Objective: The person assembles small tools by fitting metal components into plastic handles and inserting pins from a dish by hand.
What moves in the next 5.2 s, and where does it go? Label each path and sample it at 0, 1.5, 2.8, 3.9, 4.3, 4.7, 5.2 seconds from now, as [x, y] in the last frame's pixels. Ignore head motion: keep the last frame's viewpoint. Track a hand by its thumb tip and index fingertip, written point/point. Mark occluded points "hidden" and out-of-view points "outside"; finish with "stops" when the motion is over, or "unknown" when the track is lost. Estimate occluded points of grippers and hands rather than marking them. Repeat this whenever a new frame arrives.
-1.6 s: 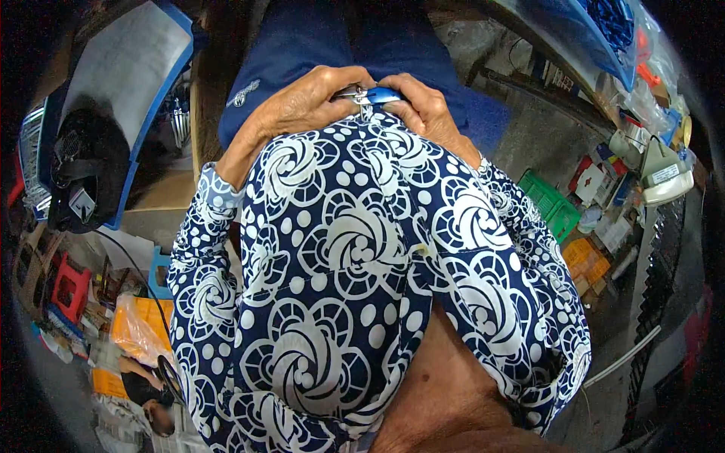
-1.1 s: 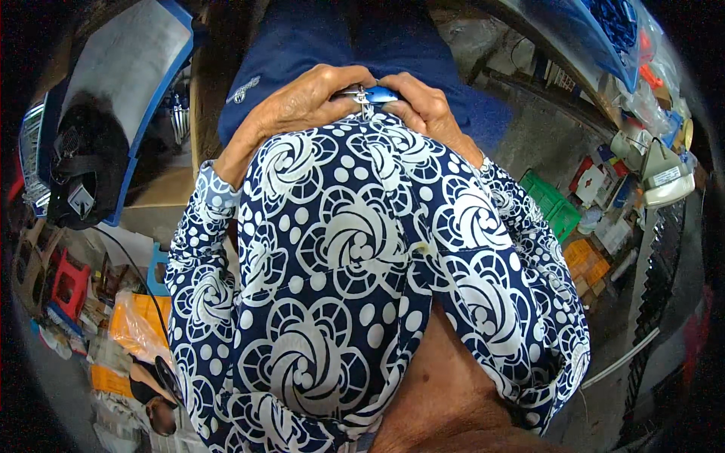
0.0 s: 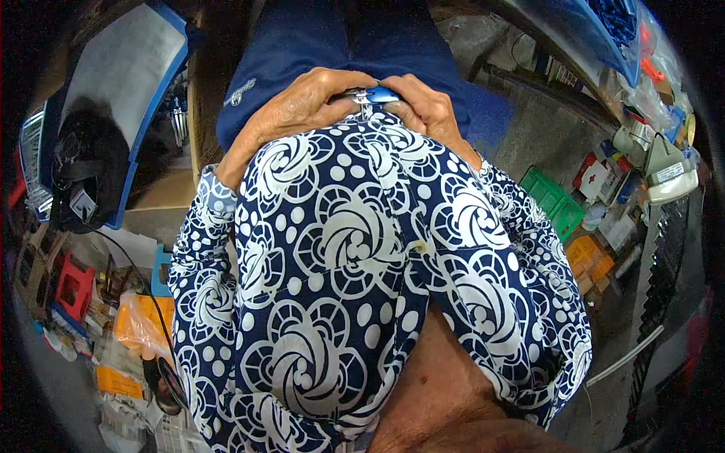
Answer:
metal drawing compass with blue handle: [373, 95] [399, 81] [407, 76] [393, 81] [407, 42] outside outside
left hand: [358, 103]/[371, 87] [379, 86]/[399, 68] [382, 84]/[403, 62] [372, 87]/[395, 67] [376, 50]/[403, 25] outside unknown
right hand: [389, 100]/[384, 84] [409, 91]/[406, 72] [416, 84]/[417, 65] [401, 93]/[403, 70] [424, 57]/[420, 31] outside unknown

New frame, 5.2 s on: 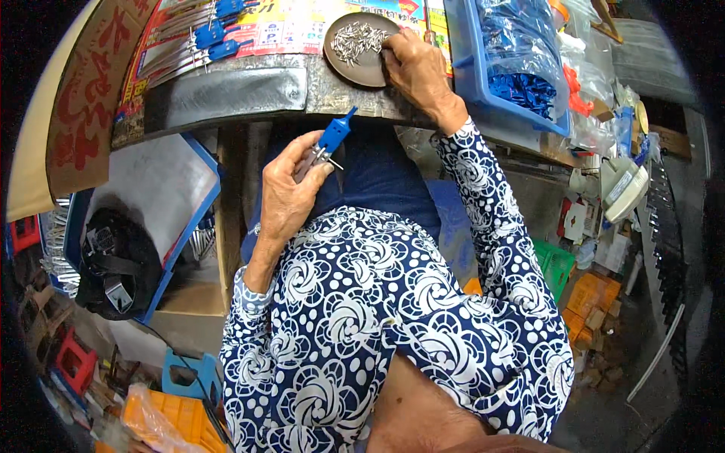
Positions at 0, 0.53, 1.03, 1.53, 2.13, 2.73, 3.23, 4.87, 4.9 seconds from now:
metal drawing compass with blue handle: [325, 145] [317, 127] [317, 85] [325, 77] [332, 71] [331, 70] [320, 79] [326, 68] [326, 68]
left hand: [328, 167]/[323, 136] [321, 148]/[316, 124] [320, 103]/[316, 84] [330, 92]/[326, 76] [338, 87]/[335, 72] [335, 83]/[333, 70] [322, 90]/[320, 75] [330, 81]/[328, 69] [330, 81]/[328, 69]
right hand: [389, 51]/[389, 45] [377, 61]/[376, 54] [359, 52]/[361, 45] [347, 54]/[346, 51] [350, 51]/[356, 42] [377, 40]/[380, 30] [361, 51]/[366, 45] [373, 36]/[361, 27] [373, 35]/[361, 28]

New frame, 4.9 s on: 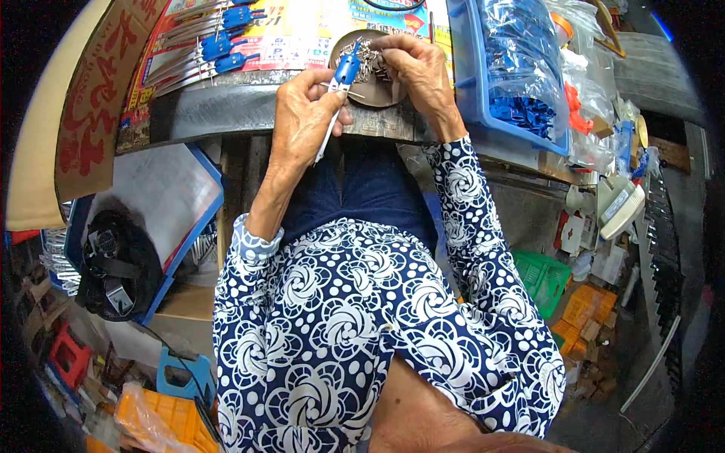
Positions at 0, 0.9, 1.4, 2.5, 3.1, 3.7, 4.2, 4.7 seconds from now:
metal drawing compass with blue handle: [342, 79] [348, 76] [354, 73] [355, 92] [350, 88] [349, 81] [343, 86] [337, 90]
left hand: [345, 91]/[344, 81] [345, 93]/[345, 79] [343, 93]/[346, 71] [352, 109]/[357, 91] [350, 104]/[355, 89] [348, 97]/[352, 83] unknown
right hand: [385, 52]/[375, 45] [368, 68]/[367, 56] [371, 67]/[376, 48] [373, 81]/[371, 81] [370, 74]/[362, 71] [393, 58]/[377, 55] [388, 66]/[390, 58] [374, 69]/[380, 62]

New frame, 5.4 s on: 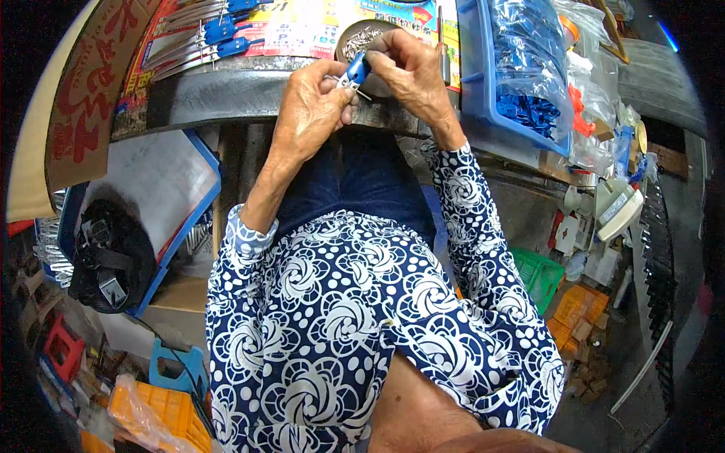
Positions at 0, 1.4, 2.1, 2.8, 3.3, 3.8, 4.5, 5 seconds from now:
metal drawing compass with blue handle: [351, 77] [343, 78] [345, 108] [346, 115] [352, 123] [349, 132] [357, 130] [363, 118]
left hand: [351, 91]/[355, 80] [341, 98]/[345, 82] [344, 104]/[341, 110] [350, 105]/[344, 115] [352, 111]/[350, 126] [347, 116]/[346, 134] [358, 119]/[353, 132] [362, 115]/[357, 122]
right hand: [368, 55]/[374, 55] [381, 54]/[376, 51] [363, 86]/[352, 87] [354, 98]/[352, 94] [368, 98]/[355, 104] [363, 104]/[354, 113] [373, 105]/[365, 114] [395, 81]/[382, 87]

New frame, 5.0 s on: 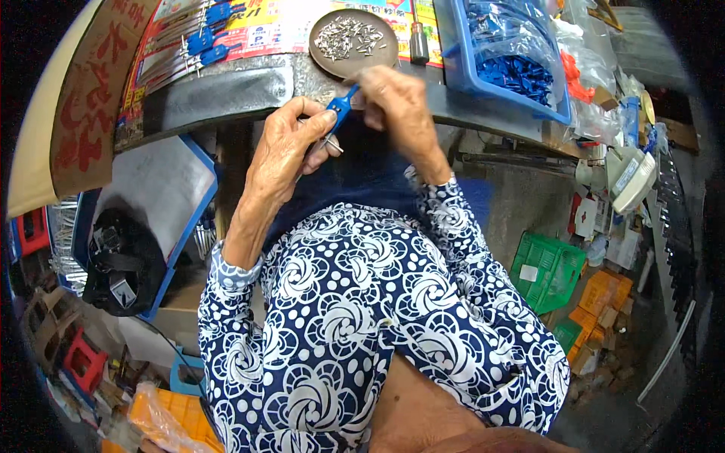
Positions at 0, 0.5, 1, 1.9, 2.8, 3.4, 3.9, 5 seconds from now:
metal drawing compass with blue handle: [334, 117] [260, 122] [258, 117] [253, 122] [254, 111] [194, 49] hidden [170, 32]
dark-handled screwdriver: [418, 39] [399, 26] [400, 38] [194, 99] [396, 0] outside outside hidden
left hand: [332, 113]/[329, 121] [245, 145]/[238, 121] [245, 141]/[227, 107] [237, 139]/[218, 112] [237, 139]/[218, 107] [148, 58]/[159, 53] [142, 34]/[154, 10] [143, 30]/[120, 19]
right hand: [366, 72]/[354, 80] [385, 44]/[399, 32] [391, 52]/[408, 42] [197, 101]/[203, 88] [385, 11]/[408, 4] outside [158, 43]/[138, 36] outside

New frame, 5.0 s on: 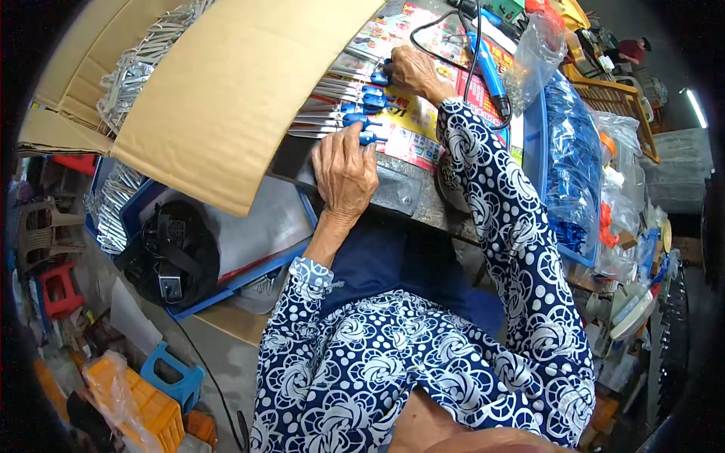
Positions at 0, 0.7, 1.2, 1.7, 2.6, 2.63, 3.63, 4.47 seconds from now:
metal drawing compass with blue handle: [358, 138] [328, 162] [323, 169] [323, 169] hidden hidden hidden hidden
left hand: [368, 147]/[356, 124] [316, 188]/[302, 165] [196, 374]/[175, 388] unknown
right hand: [389, 71]/[395, 64] [369, 76]/[376, 65] [213, 7]/outside [159, 125]/[110, 88] [170, 62]/[126, 33] [169, 64]/[128, 34] [231, 39]/[173, 8] [280, 42]/outside

